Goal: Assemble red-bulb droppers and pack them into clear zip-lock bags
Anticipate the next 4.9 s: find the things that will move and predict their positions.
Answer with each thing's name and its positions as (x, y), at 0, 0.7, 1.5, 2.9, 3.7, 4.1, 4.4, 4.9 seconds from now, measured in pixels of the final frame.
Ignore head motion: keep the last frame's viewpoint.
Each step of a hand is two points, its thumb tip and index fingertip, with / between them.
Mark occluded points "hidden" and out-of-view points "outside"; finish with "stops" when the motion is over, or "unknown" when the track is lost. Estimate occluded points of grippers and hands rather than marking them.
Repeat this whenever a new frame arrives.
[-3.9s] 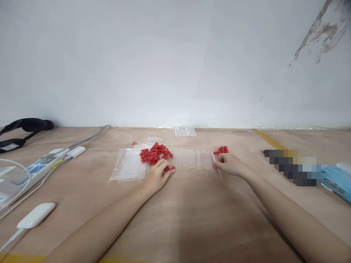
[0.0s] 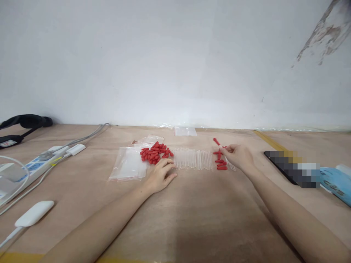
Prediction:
red rubber bulb: (216, 141) (222, 149) hidden hidden hidden hidden hidden hidden
clear glass dropper tube: (223, 147) (226, 156) hidden hidden hidden hidden hidden hidden
red rubber bulb: (222, 164) (222, 164) (220, 164) (193, 173) (194, 177) (193, 180) (195, 174) (193, 179)
left hand: (175, 174)/(177, 169) (176, 174)/(177, 171) (192, 163)/(193, 160) (177, 175)/(178, 175) (180, 177)/(178, 184) (179, 179)/(180, 184) (179, 176)/(181, 174) (179, 178)/(182, 178)
right hand: (221, 149)/(223, 154) (221, 155)/(224, 158) (218, 155)/(218, 156) (193, 176)/(188, 173) (193, 179)/(190, 179) (191, 182)/(190, 182) (192, 177)/(191, 176) (190, 180)/(189, 181)

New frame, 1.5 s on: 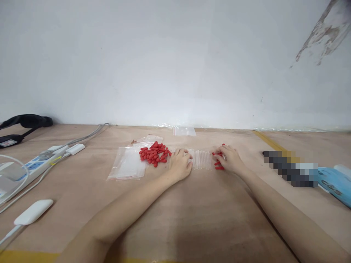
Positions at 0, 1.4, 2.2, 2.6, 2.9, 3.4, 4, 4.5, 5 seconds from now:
red rubber bulb: (218, 164) (191, 173) (192, 176) (191, 179) (193, 174) (191, 178) (194, 168) (230, 143) hidden
clear glass dropper tube: hidden (181, 173) (182, 176) (182, 178) (182, 173) (181, 177) (185, 173) (227, 153) hidden
left hand: (191, 162)/(192, 159) (176, 174)/(177, 175) (178, 177)/(177, 183) (177, 178)/(178, 183) (178, 175)/(179, 174) (178, 177)/(180, 178) (180, 177)/(183, 173) (179, 180)/(182, 175) (178, 172)/(178, 170)
right hand: (217, 155)/(216, 156) (192, 175)/(187, 173) (191, 179)/(188, 179) (189, 181)/(189, 182) (190, 177)/(190, 176) (188, 180)/(187, 181) (190, 171)/(189, 165) (224, 143)/(225, 140) (219, 158)/(217, 160)

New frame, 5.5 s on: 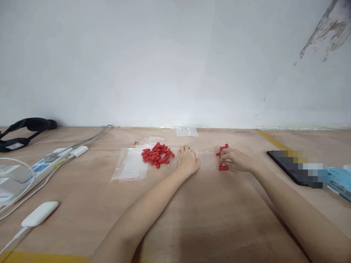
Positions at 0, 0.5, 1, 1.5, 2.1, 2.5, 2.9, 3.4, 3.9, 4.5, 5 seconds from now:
red rubber bulb: (223, 164) (220, 158) (218, 155) (202, 162) (193, 171) (193, 172) (194, 174) (194, 174) (194, 174) (193, 176) (194, 166)
clear glass dropper tube: hidden hidden hidden (181, 167) (182, 170) (183, 171) (184, 174) (185, 174) (184, 174) (184, 177) (186, 171)
left hand: (197, 158)/(194, 156) (198, 156)/(195, 154) (200, 155)/(196, 154) (177, 166)/(178, 169) (175, 172)/(181, 169) (176, 173)/(182, 171) (176, 175)/(185, 173) (178, 176)/(186, 174) (180, 177)/(183, 174) (181, 178)/(185, 176) (183, 175)/(186, 172)
right hand: (223, 163)/(222, 167) (221, 156)/(219, 158) (220, 156)/(218, 157) (201, 164)/(198, 163) (192, 173)/(189, 172) (192, 174)/(187, 172) (193, 176)/(189, 177) (193, 176)/(190, 177) (192, 176)/(189, 176) (189, 179)/(188, 180) (189, 171)/(186, 167)

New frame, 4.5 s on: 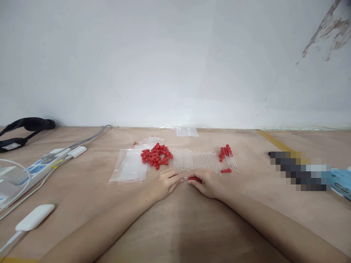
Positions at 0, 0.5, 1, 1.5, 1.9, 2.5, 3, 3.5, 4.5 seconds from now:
red rubber bulb: (194, 178) (195, 168) (237, 137) (228, 147) hidden hidden hidden hidden hidden
clear glass dropper tube: (184, 178) (187, 172) (236, 148) (230, 156) hidden hidden hidden hidden hidden
red rubber bulb: (221, 155) (221, 155) (221, 155) (221, 152) (221, 150) (221, 147) (215, 146) (195, 169) (193, 175)
left hand: (181, 180)/(185, 177) (183, 177)/(187, 173) (180, 175)/(182, 171) (179, 174)/(179, 174) (180, 162)/(178, 160) (187, 156)/(180, 154) (185, 155)/(179, 155) (175, 171)/(179, 169) (176, 175)/(183, 176)
right hand: (190, 181)/(188, 182) (189, 173)/(187, 169) (231, 139)/(234, 135) (225, 148)/(225, 148) (222, 154)/(219, 157) (219, 153)/(219, 156) (212, 148)/(211, 147) (194, 171)/(190, 169) (192, 176)/(188, 176)

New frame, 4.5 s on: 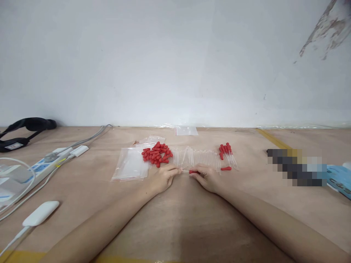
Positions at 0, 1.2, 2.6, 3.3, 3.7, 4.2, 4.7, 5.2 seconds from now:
red rubber bulb: (194, 172) (192, 172) (213, 150) (216, 150) hidden hidden hidden hidden
clear glass dropper tube: (184, 171) (184, 172) (221, 154) hidden hidden hidden hidden hidden
red rubber bulb: (222, 156) (222, 156) hidden (222, 155) (222, 151) (195, 168) (192, 170) (192, 172)
clear glass dropper tube: hidden hidden hidden hidden (176, 165) (180, 167) (182, 169) (183, 172)
left hand: (177, 172)/(184, 173) (181, 172)/(183, 174) (180, 161)/(178, 161) (185, 153)/(181, 154) (172, 166)/(173, 167) (173, 169)/(178, 167) (175, 172)/(181, 170) (173, 174)/(183, 173)
right hand: (193, 174)/(188, 174) (189, 175)/(185, 174) (221, 157)/(219, 156) (223, 157)/(222, 157) (223, 153)/(221, 149) (191, 172)/(191, 168) (189, 173)/(187, 172) (191, 174)/(187, 174)

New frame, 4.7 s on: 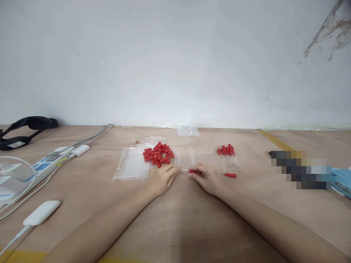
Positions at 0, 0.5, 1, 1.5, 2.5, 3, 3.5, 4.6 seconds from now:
red rubber bulb: (194, 171) (194, 173) (193, 177) (195, 169) (230, 148) hidden hidden hidden
red rubber bulb: (231, 175) (231, 175) (231, 175) (231, 175) (231, 175) (231, 177) (200, 167) (198, 174)
left hand: (176, 172)/(182, 171) (174, 174)/(184, 174) (178, 178)/(186, 177) (181, 177)/(188, 172) (192, 154)/(185, 154) (191, 153)/(186, 153) (175, 171)/(179, 169) (175, 174)/(185, 172)
right hand: (190, 174)/(188, 172) (193, 175)/(188, 175) (190, 179)/(189, 179) (191, 171)/(188, 166) (225, 150)/(228, 153) (233, 178)/(234, 175) (197, 168)/(194, 168) (194, 176)/(191, 176)

